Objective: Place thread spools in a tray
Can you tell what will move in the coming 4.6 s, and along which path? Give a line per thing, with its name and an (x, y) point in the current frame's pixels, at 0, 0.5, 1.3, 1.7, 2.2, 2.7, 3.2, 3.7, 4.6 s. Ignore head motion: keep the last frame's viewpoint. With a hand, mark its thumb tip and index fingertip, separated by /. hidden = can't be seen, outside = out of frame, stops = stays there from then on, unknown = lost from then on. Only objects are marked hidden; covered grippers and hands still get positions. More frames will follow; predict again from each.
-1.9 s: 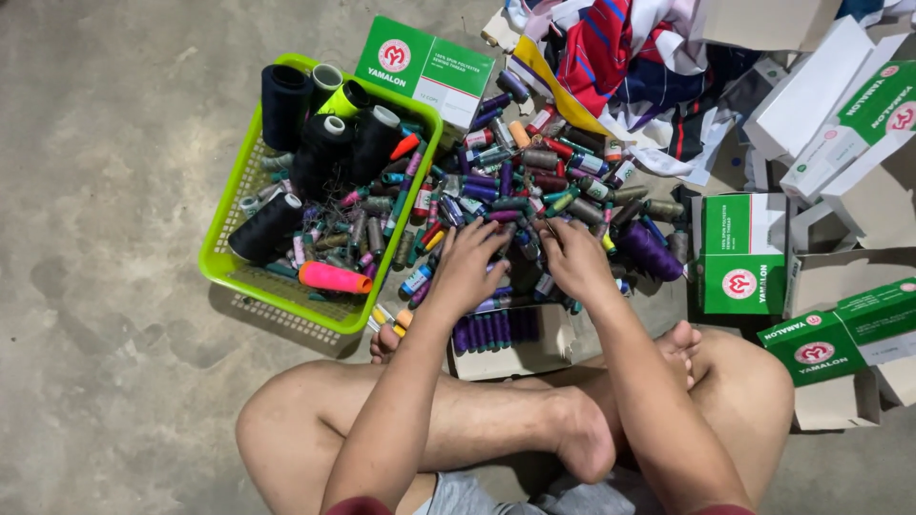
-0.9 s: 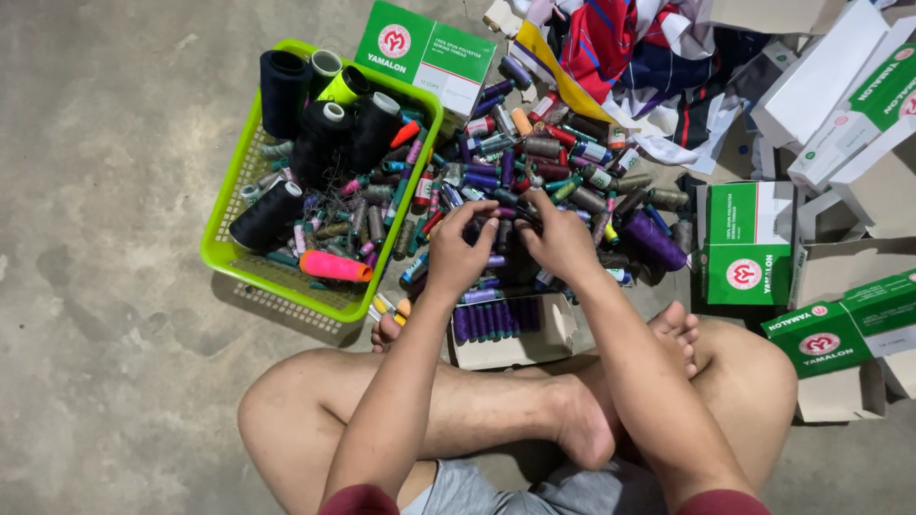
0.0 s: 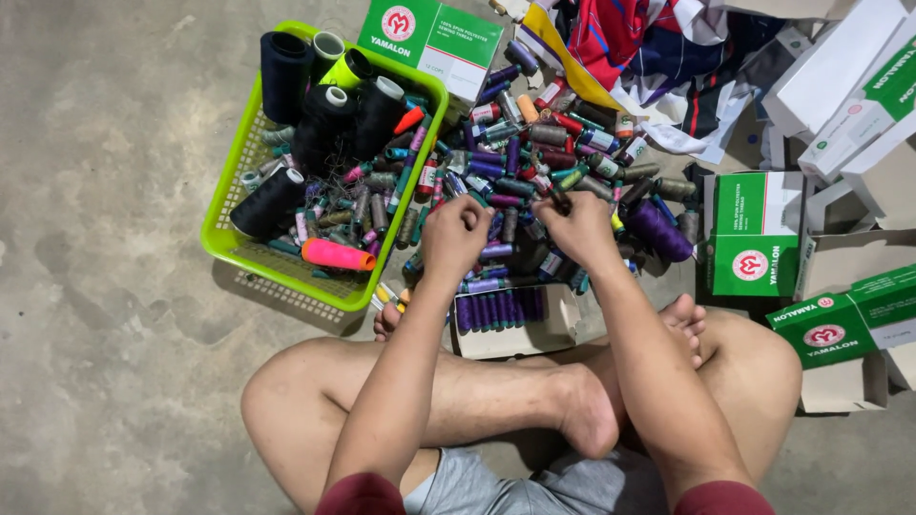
small blue-purple thread spool: (505, 202) (499, 225) (495, 225) (497, 219) (500, 199) (496, 219) (506, 219) (505, 216) (516, 195)
black thread snips: (558, 199) (510, 227) (529, 217) (544, 202) (552, 193) (535, 210) (544, 202) (547, 198) (566, 188)
left hand: (491, 214)/(485, 223) (479, 228)/(482, 225) (476, 203)/(472, 196) (508, 227)/(514, 199) (500, 213)/(495, 190) (510, 228)/(505, 200) (514, 230)/(500, 196) (510, 225)/(503, 199) (483, 203)/(453, 165)
right hand: (536, 209)/(539, 217) (504, 238)/(498, 213) (514, 226)/(517, 214) (518, 207)/(522, 201) (519, 193)/(519, 180) (506, 210)/(498, 189) (528, 196)/(521, 197) (522, 194)/(519, 201) (531, 180)/(525, 176)

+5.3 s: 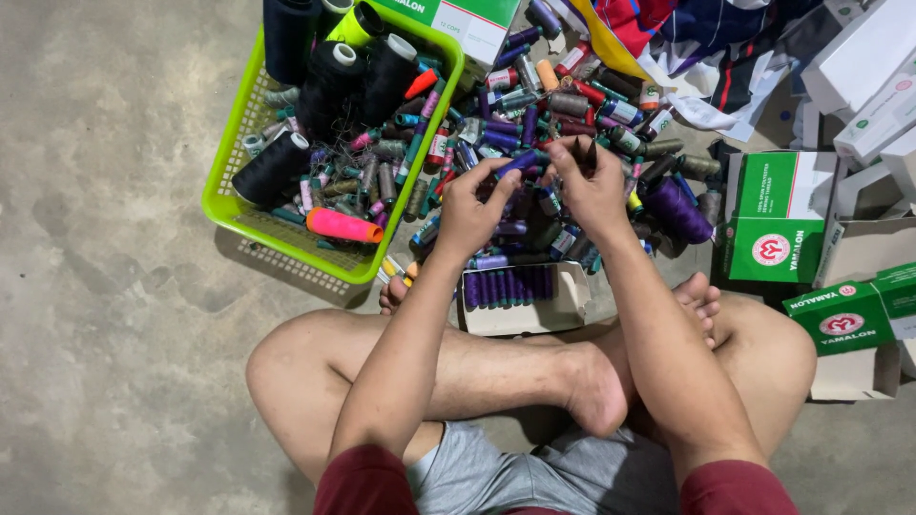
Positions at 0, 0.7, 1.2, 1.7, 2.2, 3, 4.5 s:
black thread snips: (584, 157) (602, 152) (578, 162) (571, 166) (567, 167) (564, 158) (571, 166)
left hand: (516, 174)/(521, 167) (516, 182)/(522, 178) (522, 178)/(515, 149) (521, 176)/(519, 159) (516, 174)/(515, 161) (513, 178)/(519, 155) (503, 164)/(504, 150)
right hand: (554, 148)/(546, 149) (561, 145)/(564, 132) (543, 162)/(545, 146) (526, 164)/(528, 152) (529, 169)/(530, 148) (538, 158)/(532, 158) (529, 178)/(532, 156)

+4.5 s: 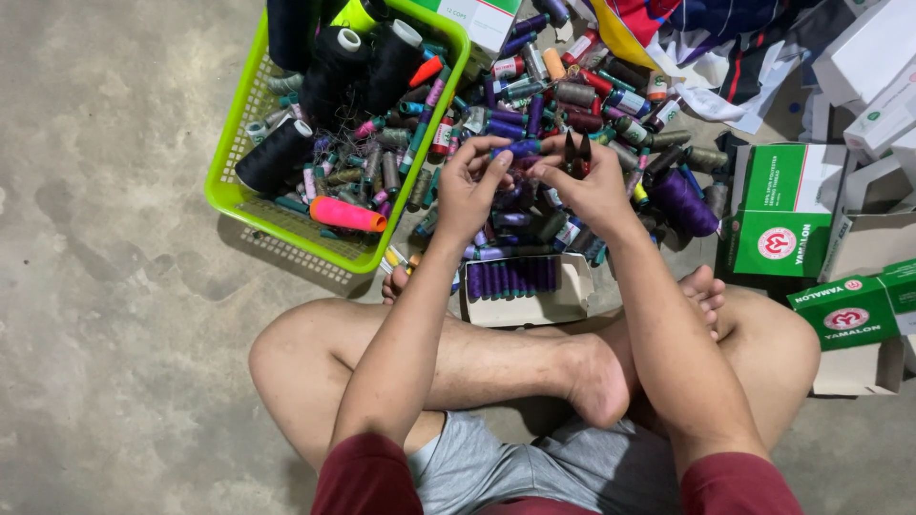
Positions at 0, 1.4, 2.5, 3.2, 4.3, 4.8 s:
small blue-purple thread spool: (517, 149) (503, 149) (500, 160) (500, 163) (503, 141) (518, 161)
black thread snips: (577, 156) (555, 171) (543, 182) (547, 180) (552, 176) (562, 159)
right hand: (534, 167)/(537, 146) (525, 177)/(522, 181) (515, 194)/(514, 197) (521, 187)/(516, 190) (548, 192)/(556, 182) (528, 163)/(527, 138)

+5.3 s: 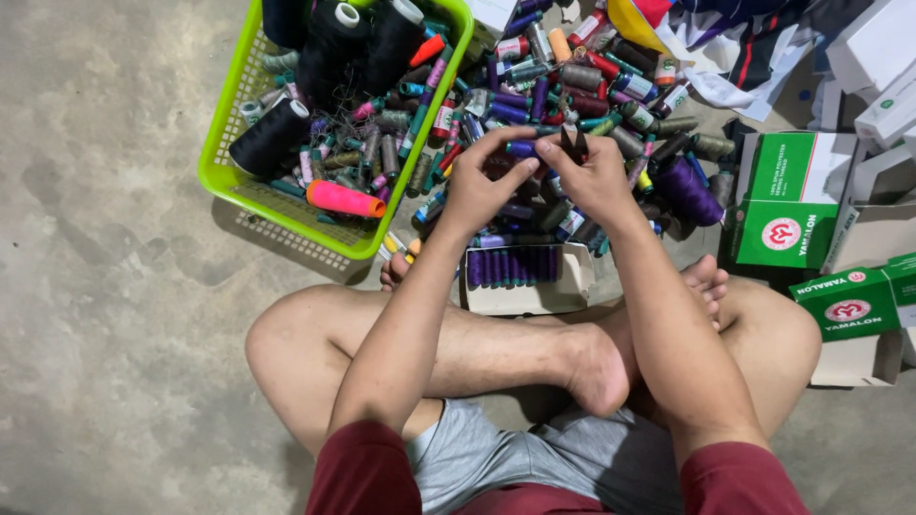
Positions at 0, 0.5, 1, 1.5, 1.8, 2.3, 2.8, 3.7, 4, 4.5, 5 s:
small blue-purple thread spool: (524, 149) (520, 150) (534, 143) (502, 128) (531, 153) (538, 149) (532, 153) (543, 135) (662, 143) hidden hidden
black thread snips: (574, 146) (572, 147) (582, 139) (640, 121) (587, 141) (589, 143) (589, 144) (603, 133) (672, 185) (586, 243) (582, 238)
left hand: (539, 160)/(537, 129) (526, 150)/(528, 146) (521, 141)/(522, 131) (486, 125)/(495, 120) (540, 161)/(535, 141) (518, 145)/(522, 137) (527, 148)/(528, 146) (530, 160)/(530, 139) (522, 177)/(531, 146) (525, 229)/(531, 208) (518, 245)/(517, 237)
right hand: (538, 141)/(533, 143) (541, 142)/(534, 161) (535, 146)/(545, 130) (609, 118)/(614, 108) (550, 146)/(549, 139) (541, 155)/(544, 131) (543, 152)/(546, 131) (570, 128)/(561, 125) (687, 148)/(665, 143) (575, 258)/(590, 252) (574, 258)/(581, 240)

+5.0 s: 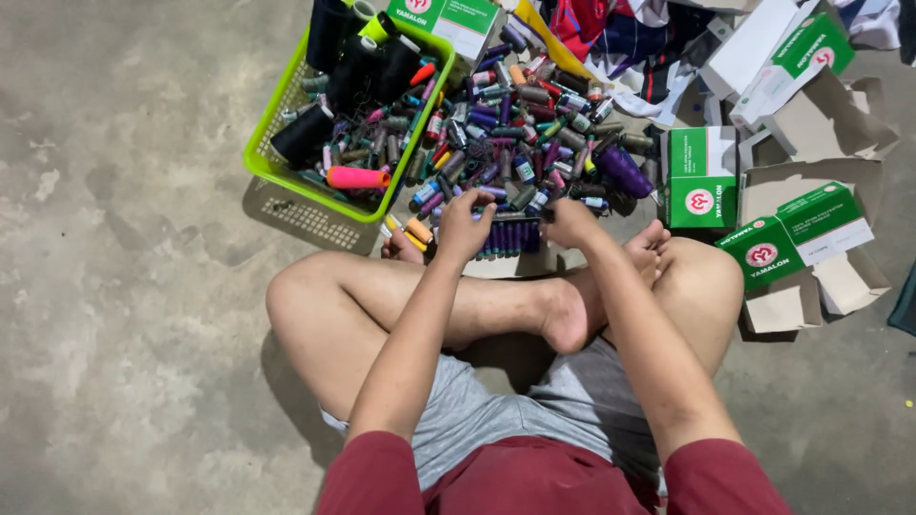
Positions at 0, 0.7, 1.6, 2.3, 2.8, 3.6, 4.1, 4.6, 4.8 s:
black thread snips: (547, 215) (553, 196) (556, 207) (539, 224) (534, 199) (542, 191) (549, 187) (531, 227) (536, 214)
left hand: (494, 207)/(493, 201) (477, 190)/(483, 199) (476, 193)/(475, 187) (475, 186)/(477, 182) (478, 189)/(479, 184) (503, 207)/(506, 193) (511, 205)/(518, 195) (499, 182)/(512, 177) (466, 171)/(476, 163)
right hand: (542, 229)/(547, 220) (550, 209)/(553, 205) (552, 222)/(560, 221) (535, 235)/(545, 243) (526, 213)/(544, 213) (530, 198)/(526, 199) (534, 192)/(534, 204) (524, 241)/(544, 230) (525, 228)/(547, 229)

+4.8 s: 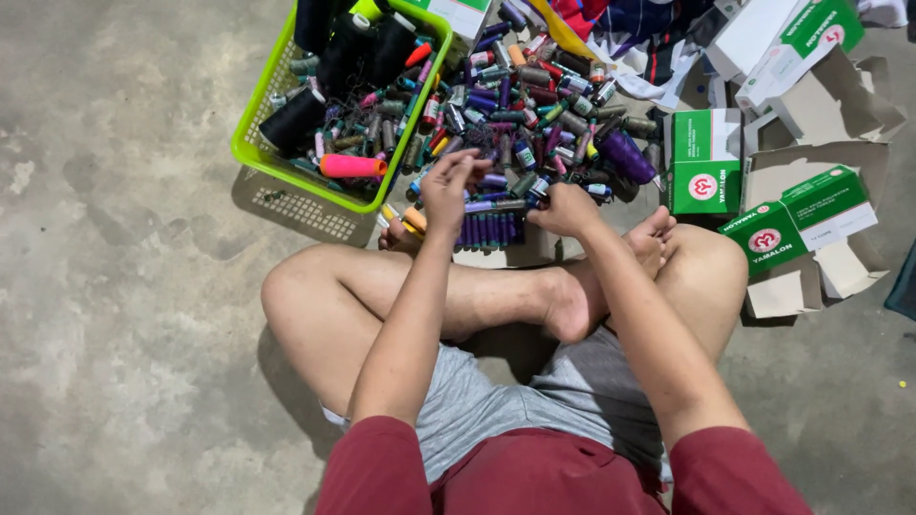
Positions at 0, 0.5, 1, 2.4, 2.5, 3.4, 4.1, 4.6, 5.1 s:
small blue-purple thread spool: hidden (587, 142) (520, 174) (512, 179) (513, 175) (516, 173) (521, 178) (518, 175) (510, 171)
black thread snips: (538, 202) (599, 153) (545, 184) (545, 179) (551, 177) hidden (542, 188) (544, 181) (547, 174)
left hand: (467, 160)/(477, 151) (448, 157)/(459, 151) (507, 183)/(488, 134) (512, 177)/(518, 183) (502, 173)/(509, 178) (501, 168)/(509, 168) (508, 169)/(520, 168) (503, 166)/(516, 163) (502, 167)/(509, 160)
right hand: (527, 216)/(549, 217) (582, 151)/(590, 150) (522, 183)/(525, 167) (519, 183)/(527, 171) (522, 180)/(542, 164) (516, 193)/(522, 206) (514, 191)/(525, 212) (513, 195)/(524, 213) (521, 172)/(527, 188)

